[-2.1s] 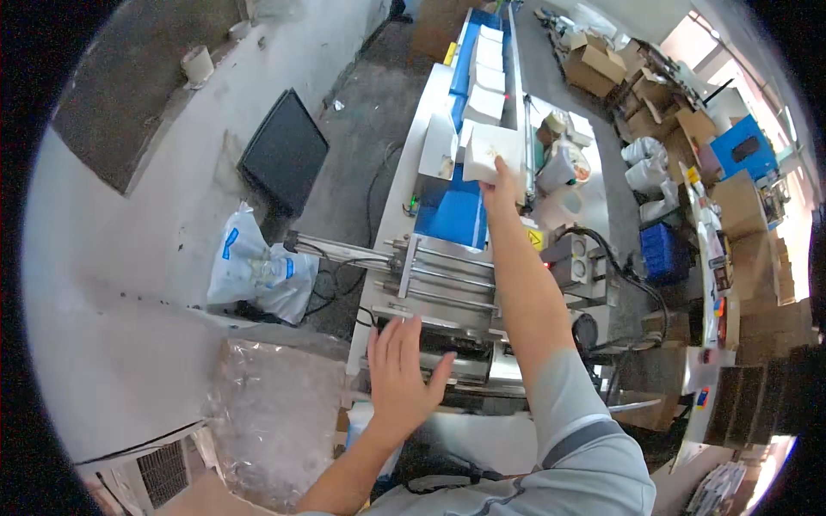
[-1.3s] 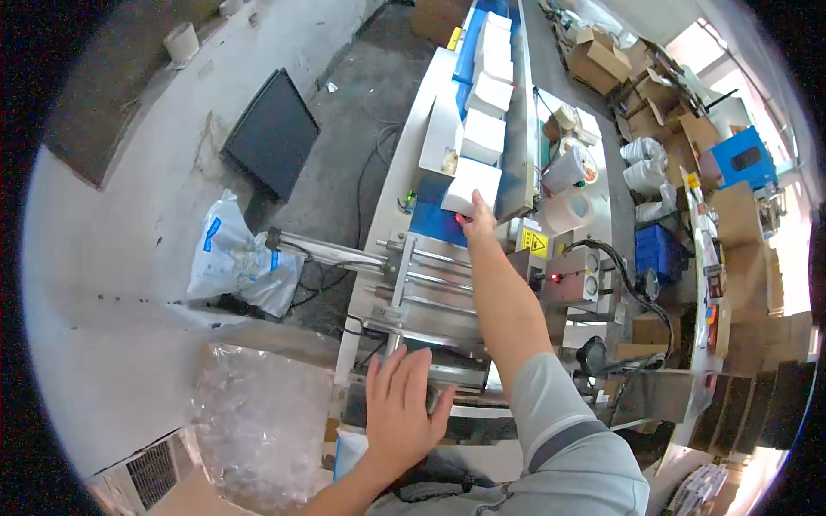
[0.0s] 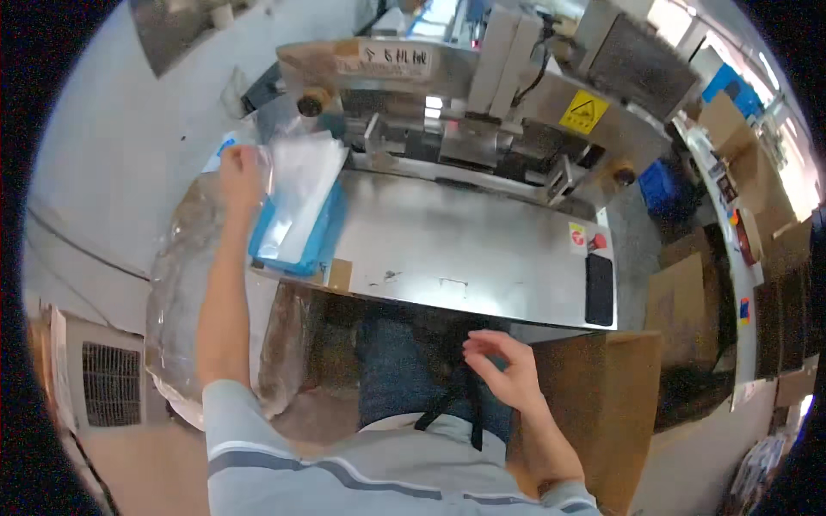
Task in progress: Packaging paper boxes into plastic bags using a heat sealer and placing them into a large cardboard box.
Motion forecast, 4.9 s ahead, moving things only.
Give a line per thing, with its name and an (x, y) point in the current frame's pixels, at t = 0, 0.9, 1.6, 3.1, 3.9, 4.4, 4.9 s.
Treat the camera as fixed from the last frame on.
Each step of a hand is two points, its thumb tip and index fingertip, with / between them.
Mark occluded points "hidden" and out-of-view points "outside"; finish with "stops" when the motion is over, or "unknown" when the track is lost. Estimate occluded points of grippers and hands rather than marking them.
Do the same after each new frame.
clear plastic bag: (267, 168) (475, 313) (473, 314) (459, 210) (462, 209) (466, 209) hidden
left hand: (252, 150)/(249, 146) (461, 297)/(451, 298) (449, 311)/(443, 307) (477, 276)/(460, 243) (478, 278)/(462, 247) (456, 262)/(430, 231) (450, 260)/(429, 233)
right hand: (474, 356)/(476, 336) (505, 287)/(510, 284) (519, 328)/(526, 324) (483, 188)/(486, 163) (489, 174)/(492, 152) (489, 163)/(493, 145) (517, 261)/(517, 242)

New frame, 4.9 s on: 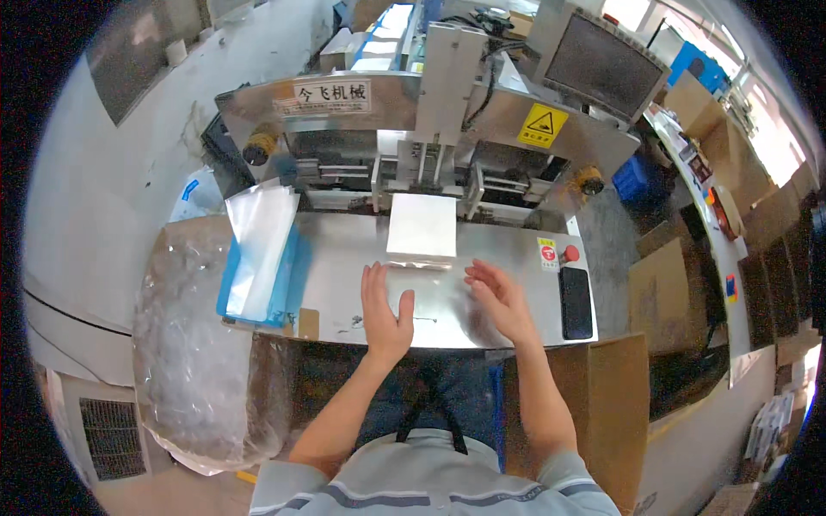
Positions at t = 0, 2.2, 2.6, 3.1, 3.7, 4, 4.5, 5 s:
white tissue stack with gold logo: (422, 227) (461, 350) (616, 392) (589, 398) (591, 366) (583, 373) (586, 358) hidden
left hand: (412, 294)/(387, 269) (455, 347)/(426, 286) (455, 315)/(455, 275) (448, 311)/(445, 281) (446, 316)/(443, 284) unknown
right hand: (481, 285)/(480, 264) (523, 378)/(528, 346) (627, 408)/(635, 392) (605, 405)/(594, 404) (599, 374)/(612, 370) (596, 368)/(596, 356) (592, 372)/(577, 377) (629, 384)/(624, 378)

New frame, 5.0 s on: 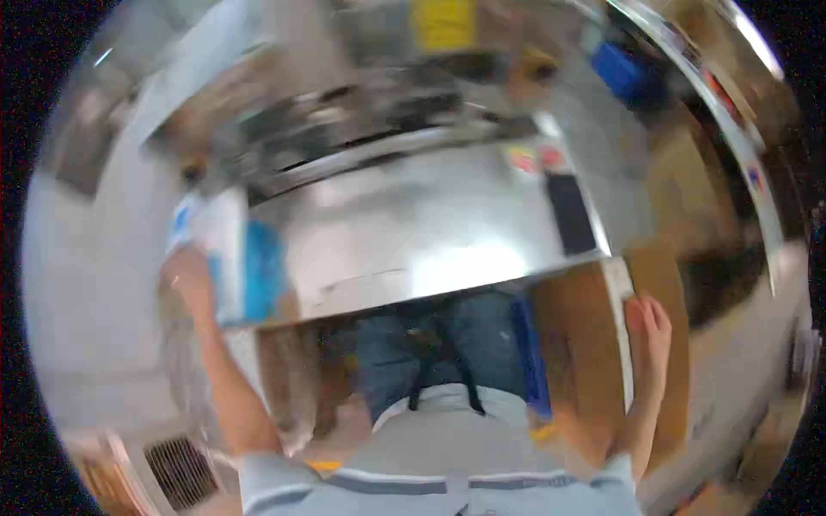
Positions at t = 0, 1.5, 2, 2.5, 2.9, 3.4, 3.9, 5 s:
clear plastic bag: hidden (401, 302) (423, 370) (367, 225) (377, 183) (384, 179) (363, 190) (378, 189)
left hand: (206, 255)/(196, 255) (406, 313)/(406, 281) (379, 362)/(377, 359) (344, 182)/(341, 185) (359, 143)/(348, 142) (365, 142)/(355, 139) (407, 251)/(382, 224) (380, 256)/(338, 238)
right hand: (651, 303)/(644, 295) (422, 308)/(427, 300) (468, 349)/(473, 347) (404, 178)/(407, 177) (408, 126)/(408, 124) (410, 120)/(413, 118) (378, 160)/(373, 129) (369, 130)/(369, 111)

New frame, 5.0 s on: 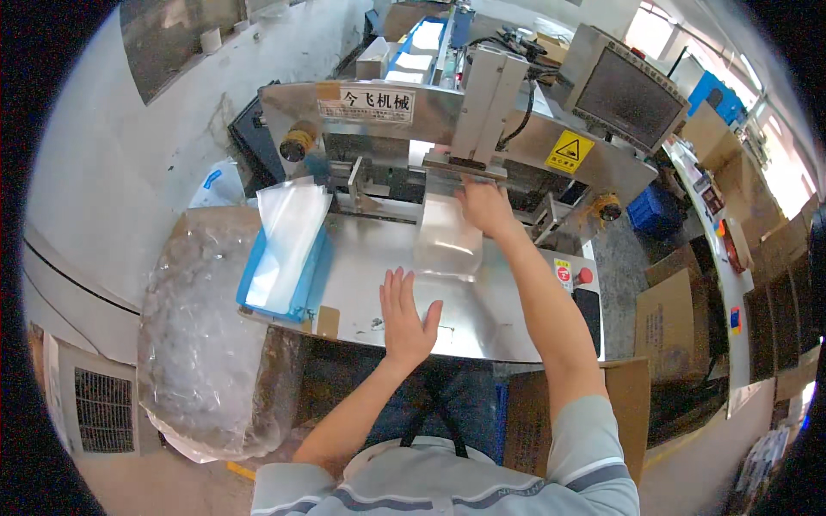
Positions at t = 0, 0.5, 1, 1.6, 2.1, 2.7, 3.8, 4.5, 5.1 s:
white tissue stack with gold logo: (449, 235) (449, 235) (451, 238) (464, 284) (481, 303) (487, 314) (548, 316) (528, 325) (473, 345)
left hand: (443, 306)/(415, 276) (436, 303)/(410, 274) (428, 233)/(405, 225) (447, 315)/(426, 259) (446, 323)/(449, 280) (447, 327)/(449, 286) (487, 250)/(477, 228) (159, 294)/(145, 284) (463, 343)/(449, 302)
right hand: (465, 196)/(469, 179) (500, 261)/(504, 243) (483, 254)/(488, 244) (482, 312)/(508, 263) (491, 334)/(498, 272) (503, 345)/(504, 323) (549, 346)/(576, 314) (553, 327)/(547, 314) (501, 332)/(520, 295)

